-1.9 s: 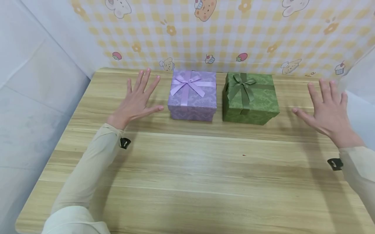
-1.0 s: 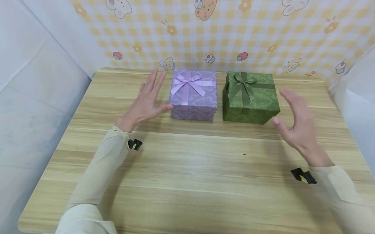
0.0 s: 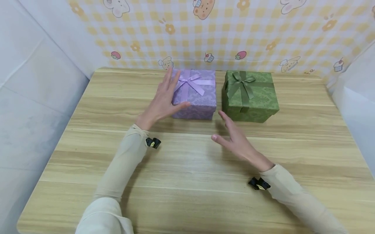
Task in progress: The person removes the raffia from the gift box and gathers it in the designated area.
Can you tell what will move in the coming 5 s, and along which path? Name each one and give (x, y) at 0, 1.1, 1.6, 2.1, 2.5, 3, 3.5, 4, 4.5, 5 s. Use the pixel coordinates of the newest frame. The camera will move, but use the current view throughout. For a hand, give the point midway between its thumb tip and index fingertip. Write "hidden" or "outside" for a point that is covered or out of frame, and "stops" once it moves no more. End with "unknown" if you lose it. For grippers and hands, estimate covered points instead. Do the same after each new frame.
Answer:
left hand: (183, 86) (184, 90) (179, 90) (174, 91) (173, 92) (175, 93) stops
right hand: (214, 122) (210, 105) (207, 99) (208, 98) (206, 98) stops

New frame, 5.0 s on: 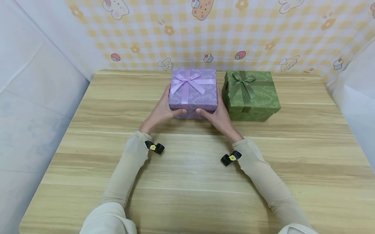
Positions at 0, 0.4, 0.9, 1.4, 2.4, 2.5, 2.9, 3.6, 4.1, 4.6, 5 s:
purple box lid with ribbon bow: (193, 88) (193, 88) (193, 87) (192, 86) (192, 83) (192, 84) (193, 81) (193, 76) (194, 78) (195, 78) (197, 79)
left hand: (177, 95) (178, 95) (178, 94) (177, 94) (177, 90) (176, 90) (175, 88) (174, 85) (173, 87) (177, 88) (178, 88)
right hand: (206, 96) (205, 95) (206, 95) (206, 94) (206, 93) (205, 93) (206, 92) (209, 89) (210, 89) (214, 88) (219, 84)

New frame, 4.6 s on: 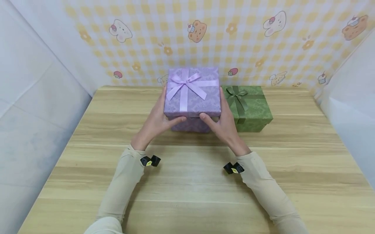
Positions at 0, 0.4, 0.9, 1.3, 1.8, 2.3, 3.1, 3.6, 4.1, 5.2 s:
purple box lid with ribbon bow: (192, 91) (194, 92) (197, 92) (210, 89) (207, 91) (197, 107) (189, 105) (185, 113) (186, 112) (186, 103)
left hand: (176, 100) (177, 101) (181, 103) (177, 102) (176, 100) (185, 104) (165, 97) (172, 108) (172, 110) (170, 105)
right hand: (209, 99) (214, 96) (217, 94) (228, 92) (217, 107) (200, 123) (183, 133) (178, 140) (179, 144) (206, 108)

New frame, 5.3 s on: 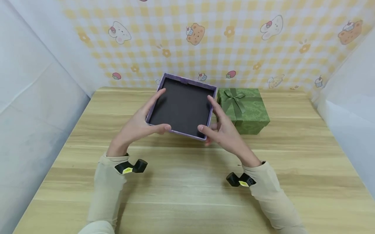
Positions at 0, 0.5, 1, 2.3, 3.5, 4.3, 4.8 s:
purple box lid with ribbon bow: (183, 107) (157, 119) (127, 113) (144, 114) (144, 111) (142, 114) (143, 114)
left hand: (165, 107) (137, 120) (109, 116) (130, 115) (127, 117) (124, 121) (115, 119)
right hand: (202, 111) (192, 116) (199, 112) (198, 114) (193, 122) (196, 124) (197, 124)

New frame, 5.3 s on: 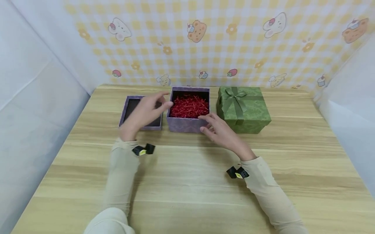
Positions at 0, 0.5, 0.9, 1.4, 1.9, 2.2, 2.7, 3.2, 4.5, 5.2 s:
bunch of red raffia: (189, 107) (189, 107) (189, 107) (189, 107) (189, 107) (189, 107) (198, 106) stops
left hand: (169, 98) (191, 103) (192, 103) (193, 104) (193, 104) (192, 105) (198, 106) (199, 110) (190, 111) (192, 110)
right hand: (197, 123) (201, 117) (205, 112) stops

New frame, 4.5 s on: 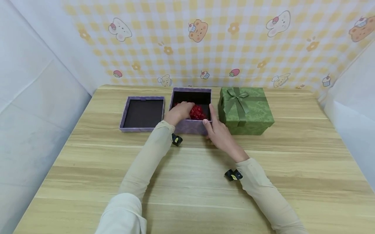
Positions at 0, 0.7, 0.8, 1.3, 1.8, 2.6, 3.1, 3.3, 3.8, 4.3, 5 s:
bunch of red raffia: (196, 112) (198, 111) (198, 111) (199, 110) (199, 108) (194, 96) (184, 90) (169, 94) (146, 102) (134, 123) (132, 142)
left hand: (192, 112) (193, 111) (193, 109) (193, 107) (193, 104) (188, 90) (179, 83) (164, 85) (141, 93) (127, 118) (123, 138)

